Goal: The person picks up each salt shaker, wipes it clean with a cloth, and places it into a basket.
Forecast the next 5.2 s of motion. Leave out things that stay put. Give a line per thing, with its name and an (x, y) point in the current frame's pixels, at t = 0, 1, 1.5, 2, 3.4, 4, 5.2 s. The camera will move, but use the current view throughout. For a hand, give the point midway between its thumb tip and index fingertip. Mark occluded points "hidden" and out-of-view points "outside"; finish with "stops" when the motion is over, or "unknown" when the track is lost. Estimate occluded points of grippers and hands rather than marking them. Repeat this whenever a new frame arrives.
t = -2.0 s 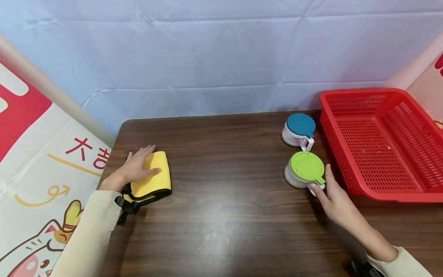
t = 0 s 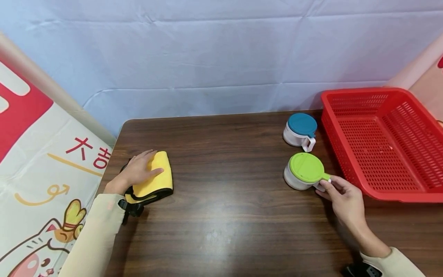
salt shaker with green lid: (303, 171) (300, 172) (290, 167) (282, 156) (261, 148) (254, 147) (247, 138)
yellow cloth with black trim: (151, 178) (151, 178) (152, 178) (152, 178) (184, 173) (205, 176) (246, 175)
right hand: (324, 179) (324, 178) (314, 171) (307, 159) (287, 146) (280, 145) (274, 147)

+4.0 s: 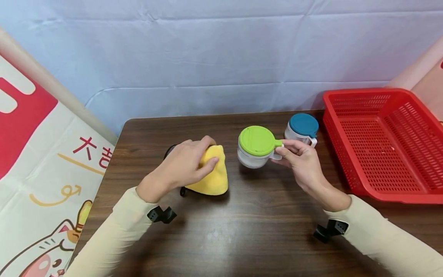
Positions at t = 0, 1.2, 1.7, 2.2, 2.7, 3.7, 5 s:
salt shaker with green lid: (255, 146) (249, 138) (247, 136) (247, 135) (247, 135) (249, 136) (252, 139)
yellow cloth with black trim: (207, 173) (247, 173) (243, 171) (243, 171) (241, 170) (240, 172) (235, 175)
left hand: (220, 154) (271, 153) (270, 149) (269, 151) (266, 150) (264, 151) (256, 153)

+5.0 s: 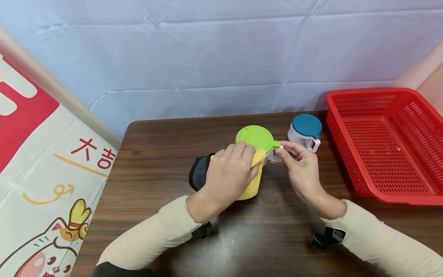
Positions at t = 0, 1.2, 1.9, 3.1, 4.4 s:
yellow cloth with black trim: (239, 176) (233, 174) (232, 173) (225, 171) (222, 162)
left hand: (259, 155) (251, 153) (250, 153) (240, 147) (236, 135)

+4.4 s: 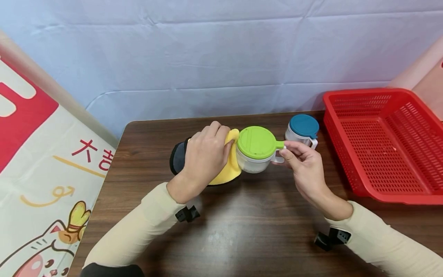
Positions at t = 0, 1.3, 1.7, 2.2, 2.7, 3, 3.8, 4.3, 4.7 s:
salt shaker with green lid: (255, 148) (256, 145) (258, 145) (258, 142) (256, 133) (255, 129) (253, 127) (252, 126) (257, 127)
yellow cloth with black trim: (220, 162) (215, 161) (217, 166) (233, 176) (251, 178) (257, 171) (255, 163) (254, 163) (251, 167)
left hand: (234, 136) (228, 137) (231, 142) (250, 153) (272, 156) (281, 149) (280, 142) (278, 142) (275, 145)

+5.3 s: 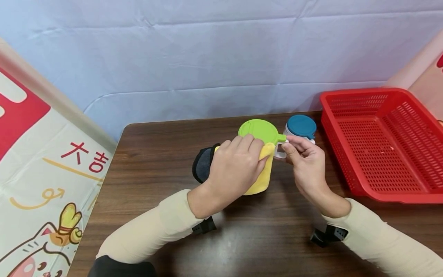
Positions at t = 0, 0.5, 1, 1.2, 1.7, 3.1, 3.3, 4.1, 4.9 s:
salt shaker with green lid: (258, 132) (259, 136) (260, 139) (260, 141) (260, 142) (261, 144) (261, 145) (257, 146) (261, 142)
yellow cloth with black trim: (246, 171) (240, 172) (236, 172) (234, 171) (231, 169) (224, 163) (224, 162) (222, 158) (217, 161)
left hand: (267, 149) (259, 150) (253, 149) (250, 147) (246, 145) (238, 135) (237, 134) (235, 131) (230, 136)

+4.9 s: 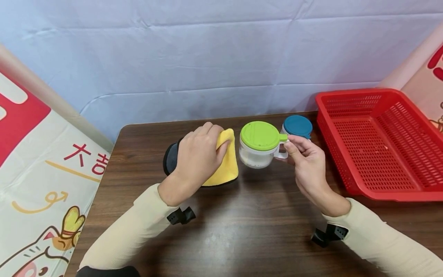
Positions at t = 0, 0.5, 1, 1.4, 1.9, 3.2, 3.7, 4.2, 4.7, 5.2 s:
salt shaker with green lid: (259, 143) (259, 140) (257, 132) (254, 129) (253, 129) (258, 133) (259, 134) (261, 136) (262, 140) (262, 141)
yellow cloth with black trim: (217, 162) (235, 178) (254, 178) (255, 166) (253, 164) (247, 170) (243, 171) (237, 170) (234, 168) (232, 166)
left hand: (229, 138) (253, 152) (277, 153) (280, 146) (276, 144) (270, 147) (263, 147) (256, 146) (249, 144) (247, 142)

